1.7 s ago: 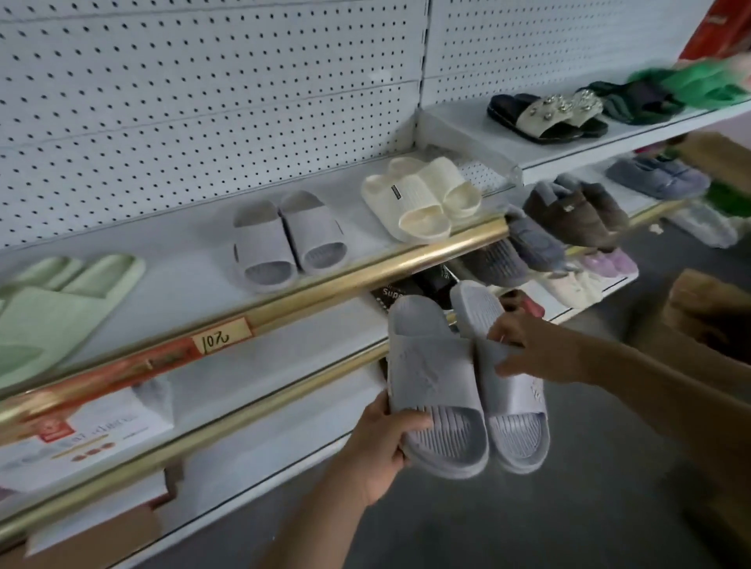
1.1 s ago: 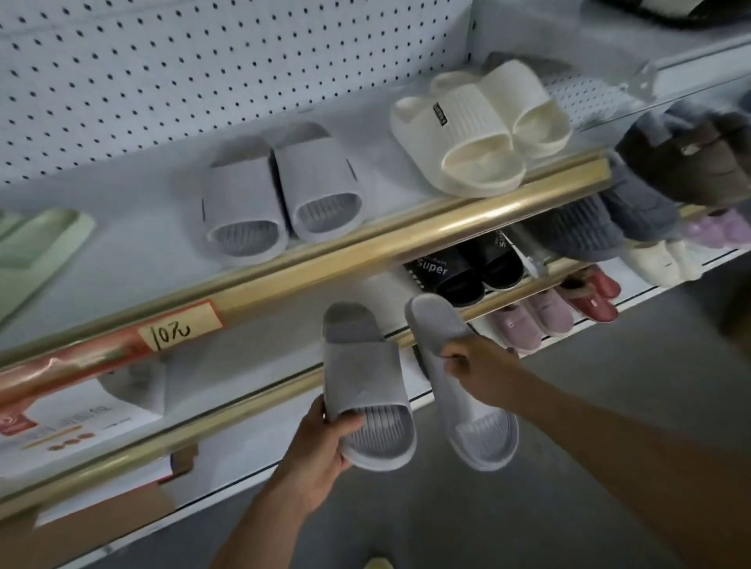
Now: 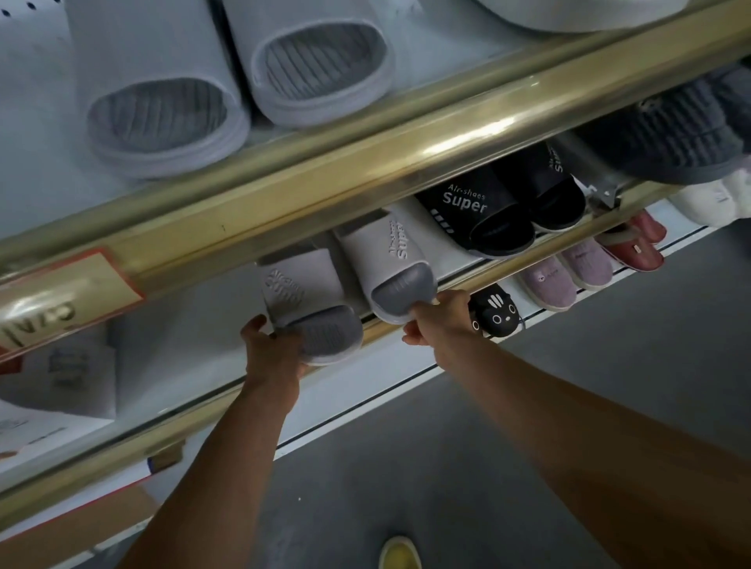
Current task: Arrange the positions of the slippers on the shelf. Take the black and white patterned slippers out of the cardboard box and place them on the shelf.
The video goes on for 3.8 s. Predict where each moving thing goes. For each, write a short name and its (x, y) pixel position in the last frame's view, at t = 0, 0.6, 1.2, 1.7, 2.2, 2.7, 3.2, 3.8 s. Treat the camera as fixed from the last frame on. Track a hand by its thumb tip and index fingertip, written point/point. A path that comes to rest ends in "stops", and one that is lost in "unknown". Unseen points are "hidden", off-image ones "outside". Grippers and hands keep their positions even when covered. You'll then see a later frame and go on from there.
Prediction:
left hand: (303, 337)/(271, 317) (340, 341)/(341, 332) outside outside outside outside outside outside
right hand: (416, 311)/(434, 296) (516, 345)/(513, 350) outside outside outside outside outside outside

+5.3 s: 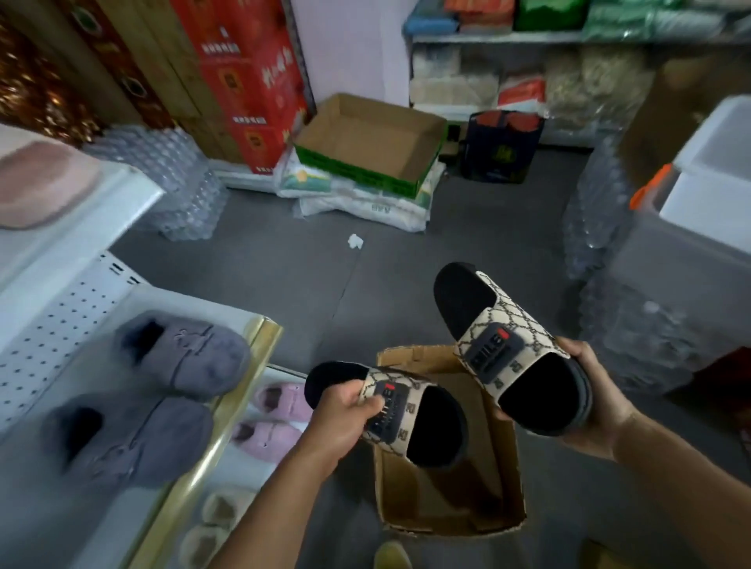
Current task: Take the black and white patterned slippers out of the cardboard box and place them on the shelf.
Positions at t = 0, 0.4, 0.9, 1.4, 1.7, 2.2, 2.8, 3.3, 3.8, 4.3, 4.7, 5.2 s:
black and white patterned slipper: (390, 411) outside hidden hidden hidden hidden hidden hidden hidden hidden hidden hidden
black and white patterned slipper: (507, 350) (492, 485) hidden hidden hidden hidden hidden hidden hidden hidden hidden hidden
left hand: (379, 400)/(386, 393) (355, 533)/(339, 470) unknown
right hand: (562, 359)/(505, 360) (619, 499)/(471, 478) unknown

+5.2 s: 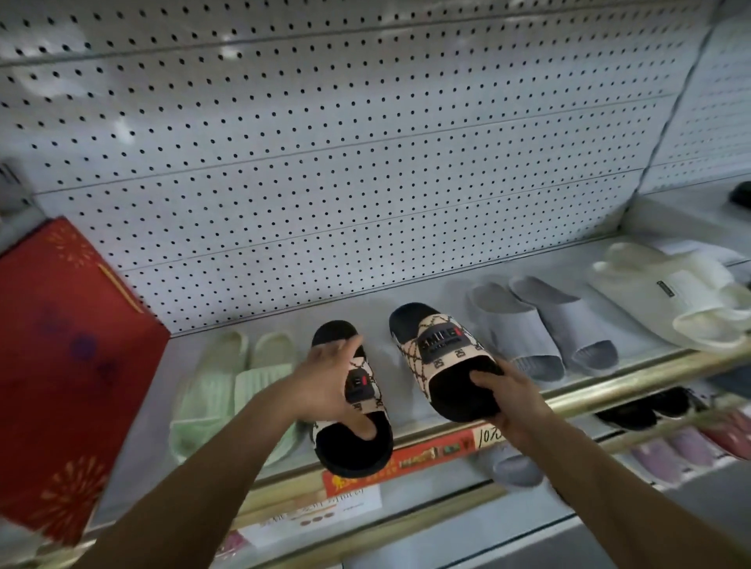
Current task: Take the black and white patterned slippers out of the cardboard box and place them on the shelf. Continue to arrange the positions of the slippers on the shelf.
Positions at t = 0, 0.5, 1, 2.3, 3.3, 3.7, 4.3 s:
black and white patterned slipper: (444, 358) (442, 365) (451, 373) hidden hidden hidden hidden
black and white patterned slipper: (350, 397) (373, 386) (380, 393) hidden hidden hidden hidden
left hand: (373, 437)/(361, 335) (379, 399)/(385, 337) (435, 355)/(417, 319) outside outside outside outside
right hand: (470, 381)/(469, 362) (469, 397)/(472, 378) (511, 386)/(501, 366) outside outside outside outside

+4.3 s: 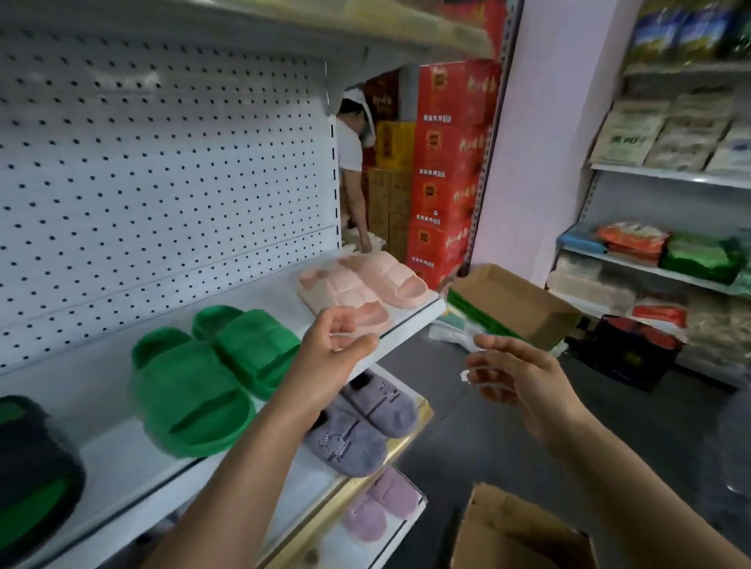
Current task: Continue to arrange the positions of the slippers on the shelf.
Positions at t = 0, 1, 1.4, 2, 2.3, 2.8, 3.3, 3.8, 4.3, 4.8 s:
green slide slipper: (188, 391) (188, 391) (188, 391) (188, 391) (188, 391) (188, 391) (188, 391) (188, 391) (196, 388) (188, 374)
left hand: (379, 337)/(361, 313) (394, 320)/(331, 274) (382, 317)/(331, 271) (385, 328)/(335, 270) (385, 322)/(335, 268) (383, 318)/(335, 267) (385, 319)/(333, 267) (337, 323)/(290, 273) (239, 418)/(160, 347) (222, 424)/(171, 346)
right hand: (489, 350)/(476, 343) (406, 284)/(396, 244) (395, 283)/(378, 250) (409, 283)/(383, 246) (402, 285)/(377, 248) (404, 282)/(378, 249) (404, 280)/(382, 247) (367, 254)/(354, 235) (293, 358)/(268, 303) (271, 371)/(257, 306)

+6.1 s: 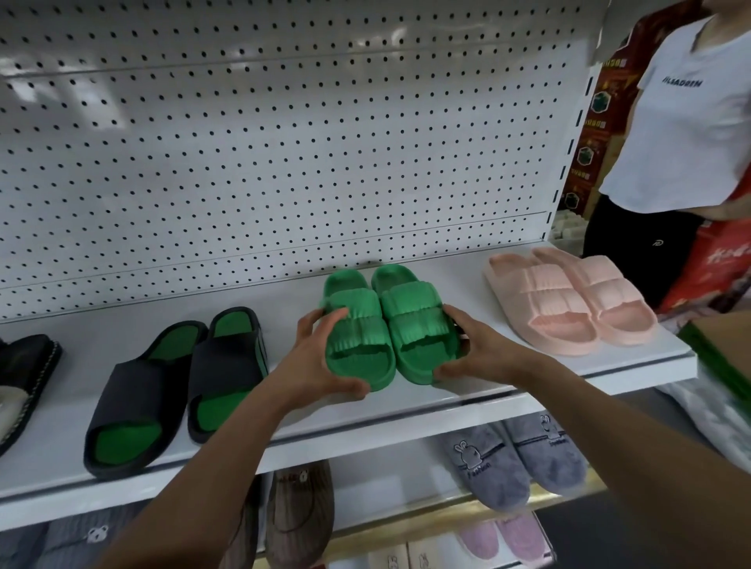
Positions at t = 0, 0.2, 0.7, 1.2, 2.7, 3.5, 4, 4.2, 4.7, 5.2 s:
black slipper with green insole: (141, 399) (141, 399) (141, 399) (141, 399) (170, 365) (159, 368) stops
black slipper with green insole: (227, 371) (227, 371) (227, 371) (227, 371) (227, 357) (209, 357) stops
pearl-studded black and white slipper: (18, 387) (18, 387) (18, 387) (18, 387) (18, 387) (18, 387) (6, 410) (17, 407) (21, 393) (4, 393)
left hand: (368, 390)/(347, 308) (373, 389)/(349, 308) (370, 376)/(330, 310) (222, 424)/(189, 344) (156, 439)/(145, 341) (42, 432)/(18, 393) outside outside outside outside
right hand: (435, 377)/(439, 309) (437, 378)/(442, 310) (439, 339)/(449, 295) (299, 363)/(295, 312) (195, 423)/(222, 357) (133, 401)/(140, 350) outside outside outside outside

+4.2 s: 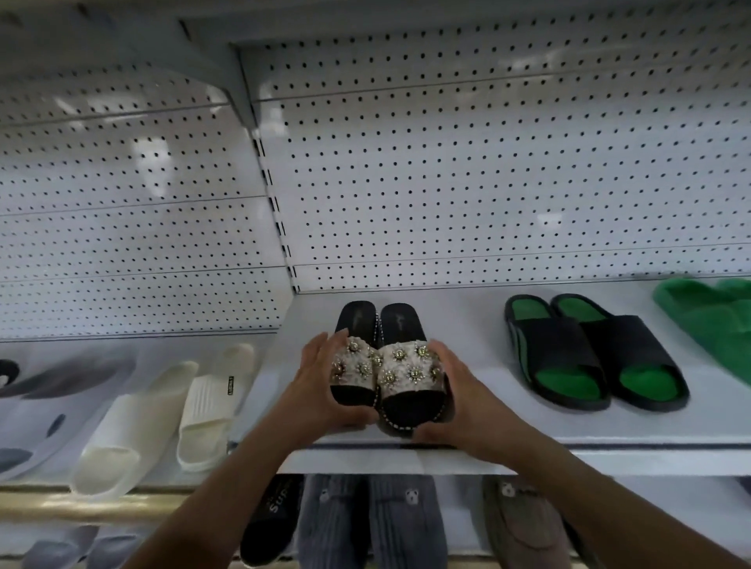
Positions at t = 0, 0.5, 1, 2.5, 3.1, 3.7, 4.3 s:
green slide slipper: (710, 323) (710, 323) (710, 323) (710, 323) (710, 323) (710, 323) (734, 346)
green slide slipper: (739, 296) (739, 296) (739, 296) (739, 296) (739, 296) (739, 296) outside
black slipper with green insole: (554, 351) (554, 351) (554, 351) (559, 350) (563, 350) (571, 349) (571, 349)
pearl-studded black and white slipper: (354, 358) (353, 348) (351, 346) (335, 349) stops
pearl-studded black and white slipper: (408, 366) (408, 354) (405, 352) (398, 352) stops
left hand: (380, 419)/(346, 328) (370, 403)/(342, 323) (366, 398)/(342, 322) (608, 401)/(535, 330) (616, 406)/(536, 327) (657, 364)/(593, 297) outside
right hand: (409, 435)/(423, 339) (401, 416)/(425, 326) (388, 409)/(426, 326) (652, 393)/(679, 343) (672, 396)/(667, 354) (687, 384)/(690, 340) outside

